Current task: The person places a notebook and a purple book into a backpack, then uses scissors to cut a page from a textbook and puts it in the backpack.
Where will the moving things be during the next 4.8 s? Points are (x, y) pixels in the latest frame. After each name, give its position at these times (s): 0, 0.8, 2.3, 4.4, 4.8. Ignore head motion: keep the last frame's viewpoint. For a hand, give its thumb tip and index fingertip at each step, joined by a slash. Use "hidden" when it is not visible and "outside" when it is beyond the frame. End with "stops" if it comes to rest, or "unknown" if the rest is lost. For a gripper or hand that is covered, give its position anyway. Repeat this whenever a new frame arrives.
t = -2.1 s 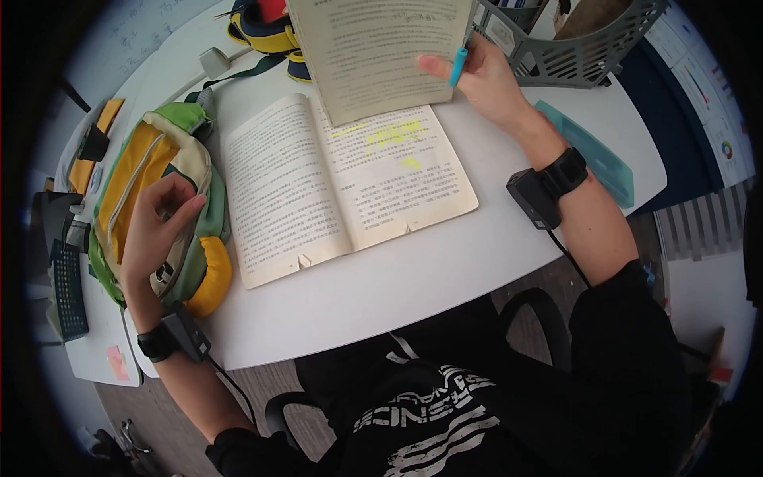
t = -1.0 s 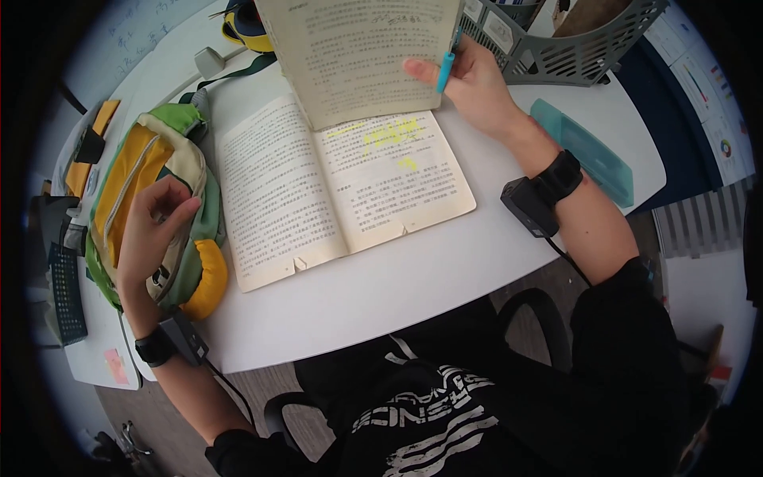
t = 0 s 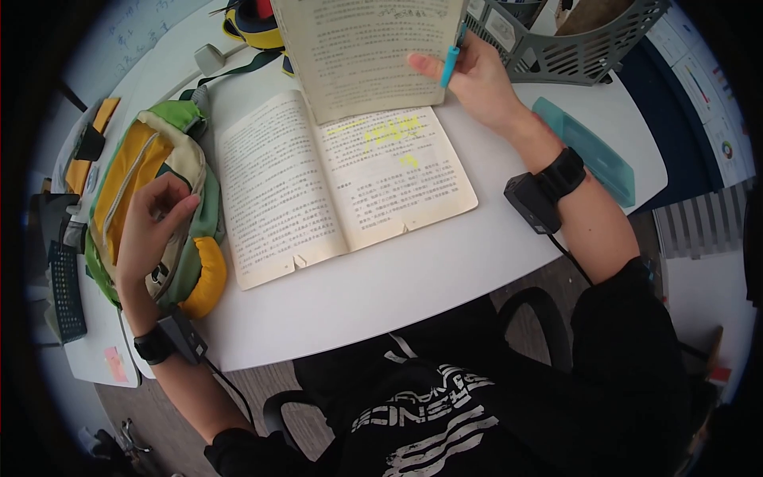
blue-handled scissors: (454, 49) (457, 50) (461, 68) (454, 66) (453, 66)
right hand: (409, 62)/(416, 44) (412, 70)/(417, 45) (405, 87)/(410, 66) (404, 86)/(402, 66) (404, 87)/(403, 67)

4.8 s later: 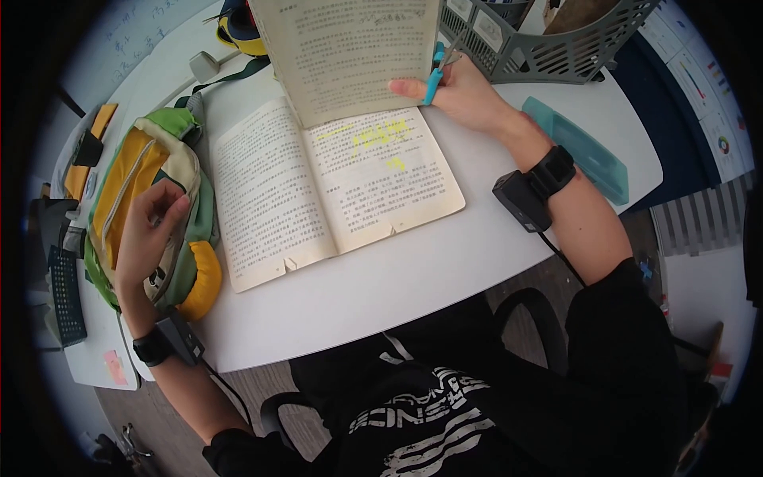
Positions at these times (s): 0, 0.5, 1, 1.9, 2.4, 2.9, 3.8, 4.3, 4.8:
worn coverless book: (351, 57) (350, 58) (347, 58) (350, 57) (351, 50) (360, 33) (311, 145) (308, 154) (287, 136)
blue-handled scissors: (439, 67) (438, 67) (436, 68) (436, 67) (437, 65) (444, 37) (400, 84) (372, 109) (390, 87)
green and yellow backpack: (153, 212) (153, 211) (156, 211) (156, 208) (154, 217) (134, 233) (115, 255) (119, 247) (104, 278)
left hand: (186, 203)/(178, 211) (180, 196)/(176, 206) (121, 178)/(126, 180) (171, 250)/(162, 232) (116, 208)/(111, 206) (76, 229)/(79, 214) (79, 229)/(78, 217) (75, 231)/(78, 219) (74, 233)/(67, 204)
right hand: (390, 90)/(390, 70) (391, 90)/(391, 73) (389, 90)/(389, 74) (390, 91)/(391, 75) (385, 89)/(384, 68) (398, 62)/(397, 57) (371, 128)/(369, 120) (370, 153)/(372, 134) (367, 135)/(356, 98)

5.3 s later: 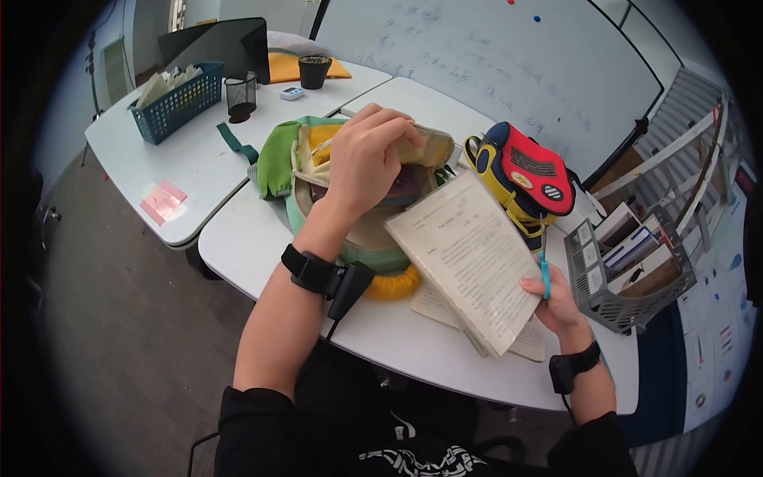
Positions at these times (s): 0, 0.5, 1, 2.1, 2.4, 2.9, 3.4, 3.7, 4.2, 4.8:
worn coverless book: (469, 260) (436, 249) (425, 228) (395, 216) (395, 216) (395, 216) hidden hidden hidden hidden
blue-handled scissors: (544, 261) (508, 239) (483, 218) (492, 227) (553, 248) (551, 267) (548, 268) stops
green and yellow backpack: (352, 197) (338, 190) (327, 188) (349, 200) (359, 202) (375, 199) (398, 199) (394, 196) (402, 203) (378, 194)
left hand: (393, 139)/(410, 139) (385, 134)/(405, 136) (394, 138)/(409, 141) (397, 135)/(412, 143) (395, 137)/(415, 145) (415, 178)/(418, 186) (409, 251)/(437, 209) (401, 233)/(420, 211) (417, 165)/(423, 153) (394, 213)/(403, 188)
right hand: (522, 281)/(513, 260) (489, 260)/(480, 245) (467, 234)/(458, 229) (478, 236)/(473, 222) (540, 253)/(542, 252) (541, 278)/(550, 280) stops

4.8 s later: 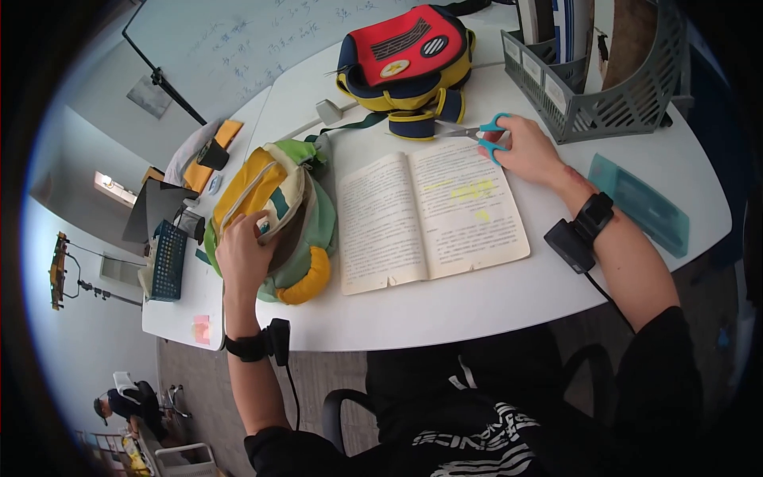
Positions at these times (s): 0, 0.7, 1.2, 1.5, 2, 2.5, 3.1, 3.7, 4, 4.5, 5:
blue-handled scissors: (477, 132) (464, 133) (466, 138) (475, 116) (458, 178) (462, 151) (461, 154) (461, 156) (461, 156) (461, 154) (468, 142)
left hand: (275, 236)/(265, 215) (397, 206)/(390, 190) (414, 206)/(409, 201) (412, 198)/(408, 197) (396, 202)/(349, 159) (392, 222)/(405, 196) (414, 258)/(417, 201) (422, 257)/(399, 196) (419, 260)/(398, 195) (418, 256)/(404, 188) (440, 247)/(414, 188)
right hand: (484, 151)/(491, 138) (467, 159)/(481, 146) (471, 158)/(478, 142) (461, 140)/(466, 121) (433, 211)/(409, 187) (446, 178)/(440, 165) (445, 181)/(440, 168) (445, 182)/(442, 167) (443, 181)/(441, 168) (445, 179)/(444, 166) (459, 167)/(446, 158)

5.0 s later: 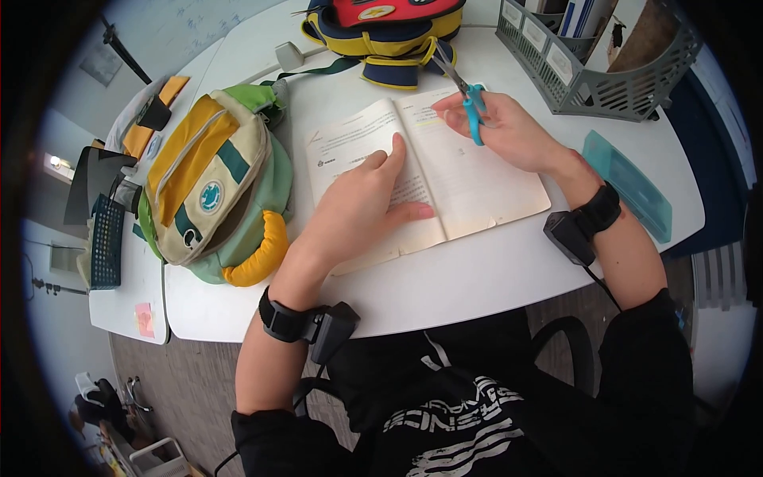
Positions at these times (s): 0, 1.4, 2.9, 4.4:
blue-handled scissors: (467, 95) (487, 88) (449, 152) (424, 136)
left hand: (429, 213)/(396, 141) (425, 212)/(396, 138) (454, 228)/(443, 185) (446, 194)/(415, 190)
right hand: (454, 121)/(438, 110) (452, 104)/(444, 121) (437, 202)/(416, 119) (441, 179)/(423, 144)

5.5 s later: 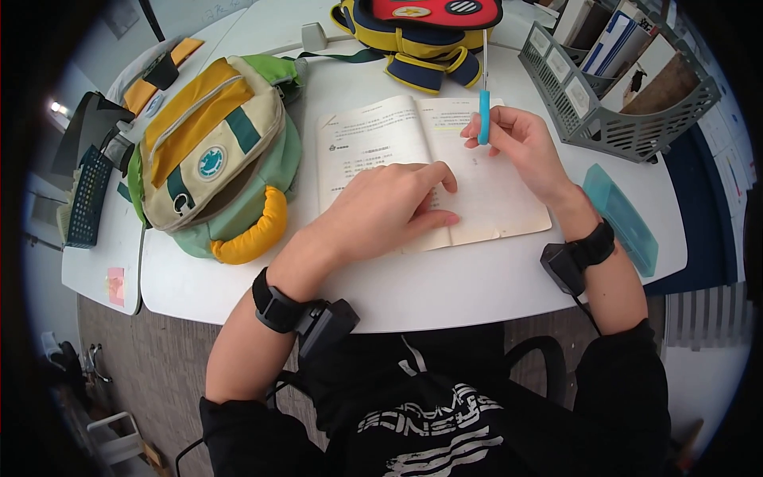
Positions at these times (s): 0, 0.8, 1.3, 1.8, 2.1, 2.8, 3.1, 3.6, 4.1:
blue-handled scissors: (484, 95) (500, 87) (511, 85) (508, 95) (512, 91) (514, 90) (516, 96) (508, 96) (513, 90)
left hand: (448, 220)/(443, 193) (451, 218)/(444, 193) (449, 218)/(444, 193) (450, 217)/(446, 193) (449, 218)/(444, 194) (257, 76)/(291, 78) (241, 79)/(256, 79) (234, 88)/(253, 83) (249, 85)/(270, 78)
right hand: (478, 123)/(464, 125) (487, 111)/(471, 111) (493, 111)/(478, 99) (478, 119)/(469, 111) (481, 113)/(471, 109) (484, 109)/(477, 108) (480, 116)/(481, 94) (478, 116)/(471, 119) (484, 112)/(483, 120)

